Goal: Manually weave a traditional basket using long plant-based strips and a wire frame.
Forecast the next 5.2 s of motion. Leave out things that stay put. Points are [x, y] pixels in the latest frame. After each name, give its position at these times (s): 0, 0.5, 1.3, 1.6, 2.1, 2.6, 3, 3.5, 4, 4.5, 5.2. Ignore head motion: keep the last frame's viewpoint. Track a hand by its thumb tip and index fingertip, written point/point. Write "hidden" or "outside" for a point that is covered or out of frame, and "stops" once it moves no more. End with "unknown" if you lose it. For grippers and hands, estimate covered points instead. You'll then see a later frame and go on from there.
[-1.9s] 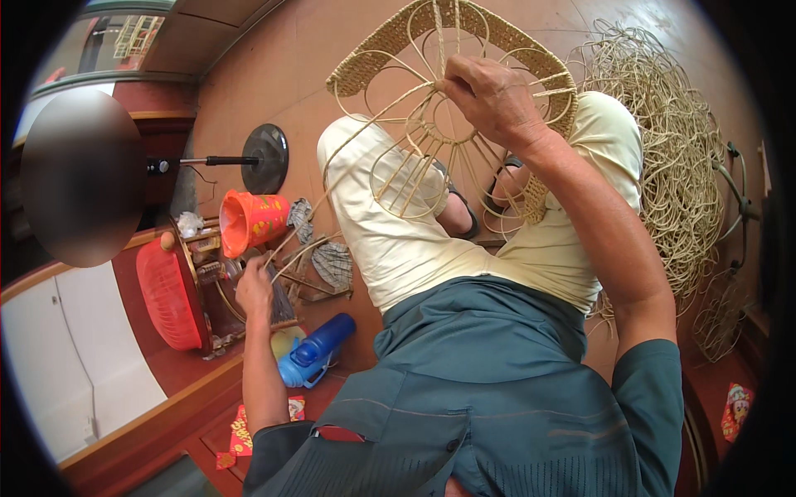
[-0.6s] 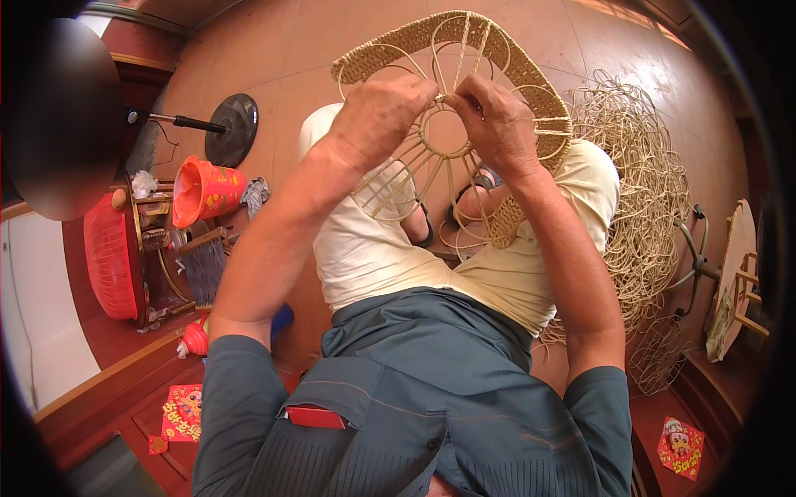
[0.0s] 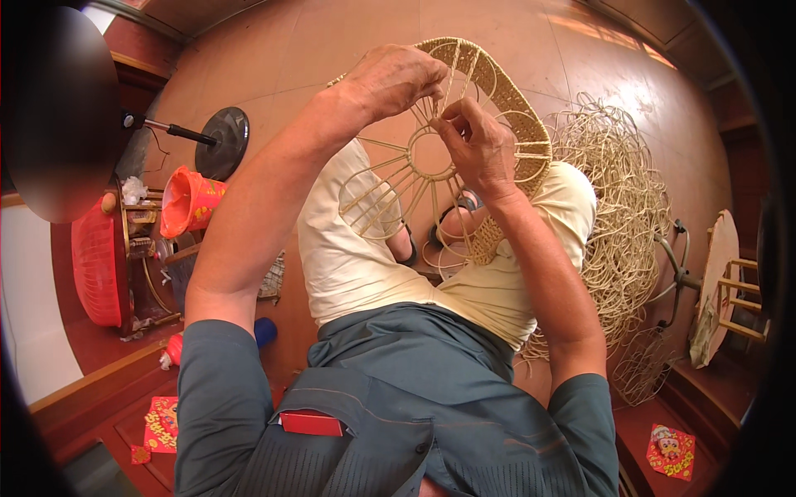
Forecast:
long plant-fibre weaving strand: [438, 106] [435, 102] [341, 134] [342, 132] [354, 138] [353, 143] [355, 145] [357, 144] [421, 157] [420, 171] [418, 160]
left hand: [439, 89]/[427, 80] [439, 81]/[435, 77] [430, 116]/[432, 96] [437, 128]/[426, 101] [429, 146]/[426, 128] [427, 144]/[418, 131] [422, 141]/[417, 136] [432, 143]/[425, 154] [424, 174]/[413, 189] [409, 182]/[415, 213] [412, 170]/[405, 181]
right hand: [436, 121]/[450, 120] [438, 125]/[440, 115] [443, 127]/[444, 120] [448, 124]/[445, 116] [456, 130]/[444, 119] [449, 133]/[442, 119] [450, 133]/[443, 121] [447, 133]/[442, 121] [448, 138]/[441, 125] [446, 143]/[439, 130] [440, 140]/[441, 128]

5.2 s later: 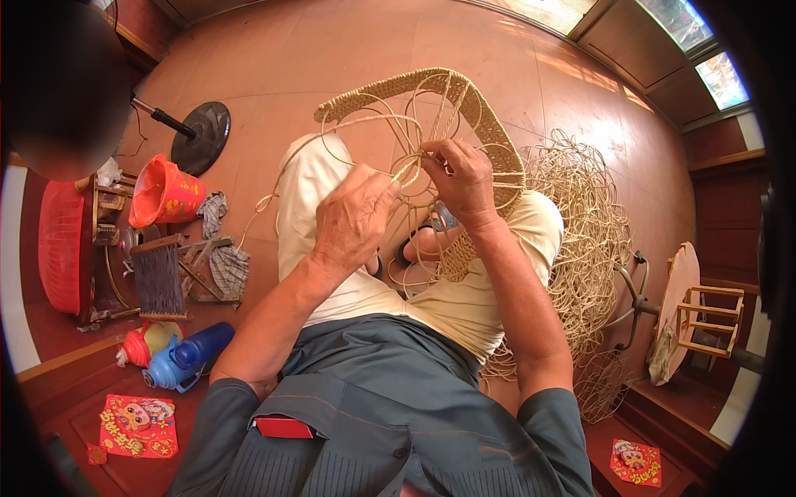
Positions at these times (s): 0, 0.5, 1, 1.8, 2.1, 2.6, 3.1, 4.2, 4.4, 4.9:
long plant-fibre weaving strand: [403, 176] [417, 187] [408, 174] [322, 151] [239, 147] [188, 173] [366, 170] [207, 215] [305, 192] [271, 206]
left hand: [398, 185]/[387, 196] [406, 154]/[404, 188] [401, 159]/[406, 186] [212, 150]/[225, 166] [62, 147]/[68, 172] unknown

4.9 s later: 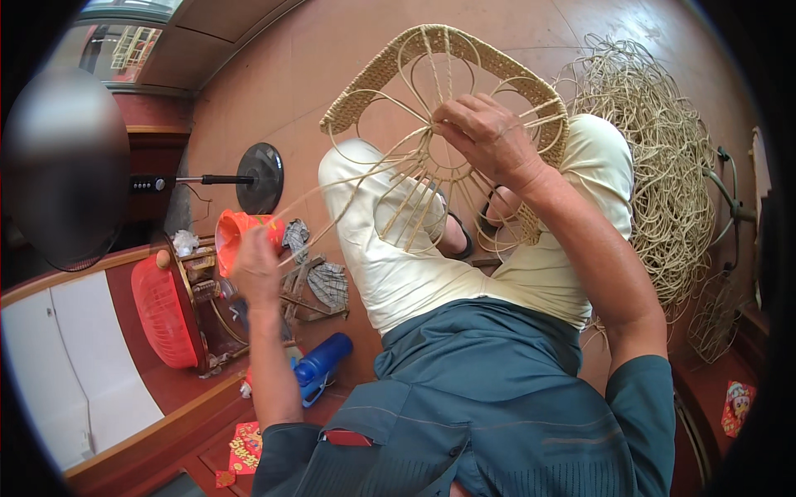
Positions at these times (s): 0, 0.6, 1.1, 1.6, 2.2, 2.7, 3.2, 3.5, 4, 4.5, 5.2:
long plant-fibre weaving strand: [330, 224] [345, 210] [409, 128] [376, 101] [369, 97] [361, 97] [362, 108] [366, 121] [359, 121] [359, 118] [366, 123]
left hand: [260, 231]/[260, 228] [430, 158]/[410, 144] [413, 128]/[397, 135] [354, 83]/[342, 102] [404, 117]/[403, 120] [413, 98]/[403, 90] [405, 115]/[401, 129] [432, 139]/[429, 135] [438, 136]/[423, 123] [436, 136]/[421, 121] [439, 135]/[431, 129]

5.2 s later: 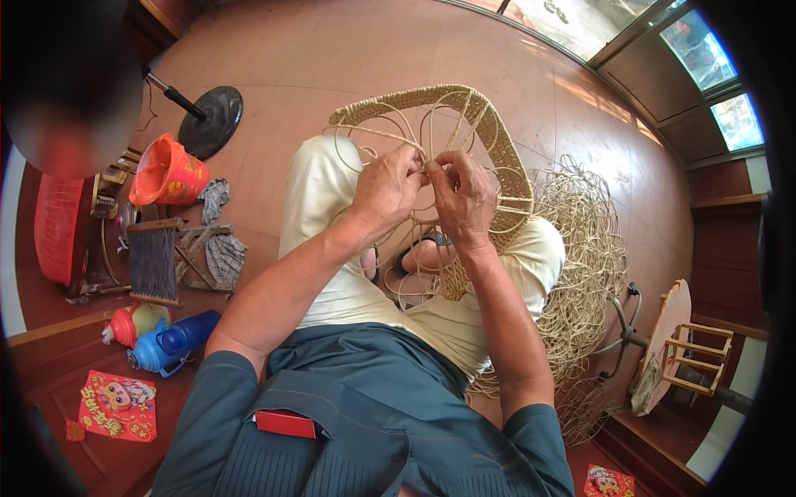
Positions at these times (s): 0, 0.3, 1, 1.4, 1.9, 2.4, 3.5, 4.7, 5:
partly woven wire basket frame: [427, 193] [427, 194] [430, 192] [429, 192] [426, 193] [428, 186] [452, 166] [426, 197] [421, 193]
long plant-fibre weaving strand: [371, 132] [377, 139] [385, 124] [382, 129] [411, 177] [317, 137] [212, 224] [220, 219] [345, 148]
left hand: [424, 177]/[418, 168] [419, 184]/[412, 180] [412, 179]/[405, 177] [418, 197]/[410, 192] [402, 177]/[392, 203] [215, 112]/[216, 150] [47, 194]/[46, 200] [77, 176]/[75, 177] [334, 170]/[336, 149]
right hand: [432, 166]/[439, 166] [446, 173]/[444, 159] [446, 176]/[451, 155] [446, 175]/[443, 154] [428, 178]/[434, 164] [426, 165]/[434, 155] [456, 133]/[462, 128] [440, 175]/[443, 176] [435, 174]/[439, 172]

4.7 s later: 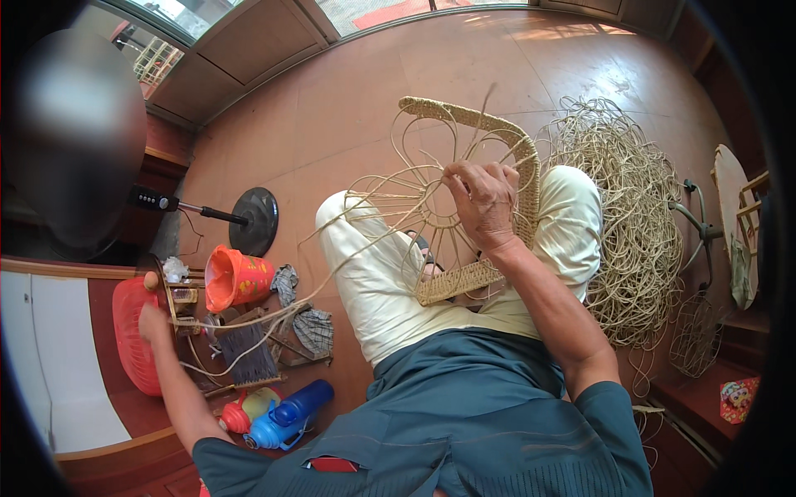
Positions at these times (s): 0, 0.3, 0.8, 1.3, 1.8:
long plant-fibre weaving strand: [298, 301] [363, 196] [379, 233] [371, 200] [367, 203]
left hand: [154, 306]/[152, 307] [364, 217]/[358, 200] [350, 249]/[344, 241] [456, 224]/[439, 187] [451, 190]/[435, 155]
right hand: [449, 178]/[452, 177] [445, 180]/[447, 176] [453, 184]/[448, 173] [464, 186]/[455, 169] [467, 187]/[458, 174]

